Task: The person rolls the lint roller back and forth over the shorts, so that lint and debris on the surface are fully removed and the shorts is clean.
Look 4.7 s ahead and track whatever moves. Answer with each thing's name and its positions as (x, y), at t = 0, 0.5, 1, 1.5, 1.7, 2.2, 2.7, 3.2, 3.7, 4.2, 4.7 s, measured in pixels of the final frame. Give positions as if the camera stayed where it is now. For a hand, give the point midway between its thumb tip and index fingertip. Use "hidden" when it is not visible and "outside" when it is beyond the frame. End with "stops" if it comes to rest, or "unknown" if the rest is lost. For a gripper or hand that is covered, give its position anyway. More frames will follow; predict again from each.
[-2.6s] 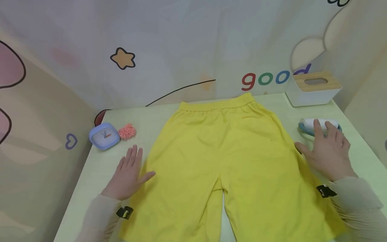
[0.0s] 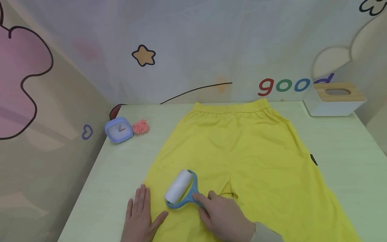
blue-handled lint roller: (183, 190) (198, 200) (159, 200) (189, 215) (198, 218) (169, 205) (211, 222) (192, 212) (191, 192) (166, 179) (195, 190)
left hand: (162, 194) (154, 196) (153, 200) stops
right hand: (198, 198) (212, 205) (178, 201) (209, 220) (218, 224) (189, 210) (225, 232) (214, 220) (204, 192) (182, 180) (210, 193)

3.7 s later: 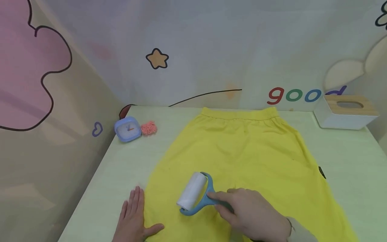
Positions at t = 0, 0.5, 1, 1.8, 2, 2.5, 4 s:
blue-handled lint roller: (197, 194) (172, 180) (201, 193) (184, 184) (173, 177) (211, 181) (242, 189)
right hand: (210, 196) (187, 183) (216, 197) (199, 188) (189, 180) (222, 177) (254, 186)

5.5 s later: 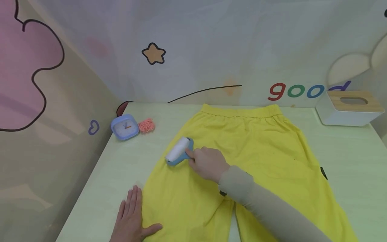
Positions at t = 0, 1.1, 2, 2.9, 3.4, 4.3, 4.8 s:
blue-handled lint roller: (180, 152) (213, 165) (209, 162) (224, 171) (201, 171) (176, 128) (204, 151)
left hand: (156, 199) (156, 200) (154, 199) (167, 196) stops
right hand: (192, 153) (224, 167) (218, 164) (235, 177) (210, 179) (183, 135) (212, 156)

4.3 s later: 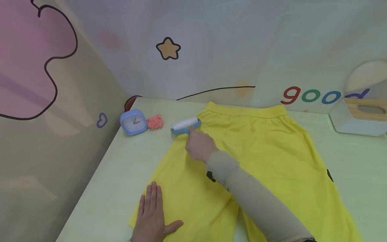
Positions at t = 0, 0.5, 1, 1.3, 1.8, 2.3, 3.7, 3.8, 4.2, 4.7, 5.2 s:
blue-handled lint roller: (186, 126) (217, 152) (206, 158) (196, 141) (191, 122) (224, 158) (207, 126) (211, 127) (216, 131) (231, 120) (241, 155)
right hand: (193, 134) (224, 158) (212, 164) (202, 146) (199, 127) (231, 167) (214, 130) (217, 132) (225, 134) (238, 129) (246, 158)

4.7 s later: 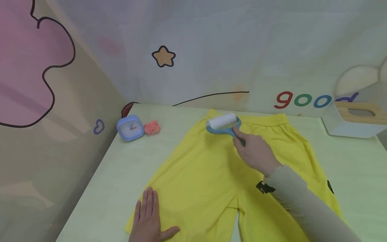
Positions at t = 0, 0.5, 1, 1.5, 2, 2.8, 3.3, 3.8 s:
blue-handled lint roller: (224, 124) (235, 158) (215, 130) (218, 132) (232, 145) (246, 152) (230, 134) (268, 158)
right hand: (232, 133) (240, 161) (221, 134) (225, 136) (240, 148) (253, 154) (237, 138) (276, 161)

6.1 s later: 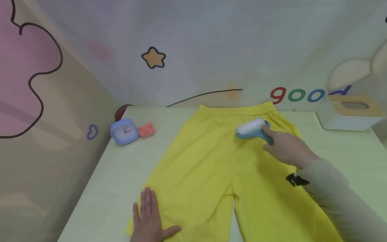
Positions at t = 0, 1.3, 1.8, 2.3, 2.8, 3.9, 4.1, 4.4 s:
blue-handled lint roller: (253, 129) (261, 131) (277, 152) (289, 169) (324, 212) (285, 170) (279, 164) (270, 155)
right hand: (260, 136) (265, 137) (281, 157) (296, 178) (338, 224) (298, 175) (290, 167) (281, 162)

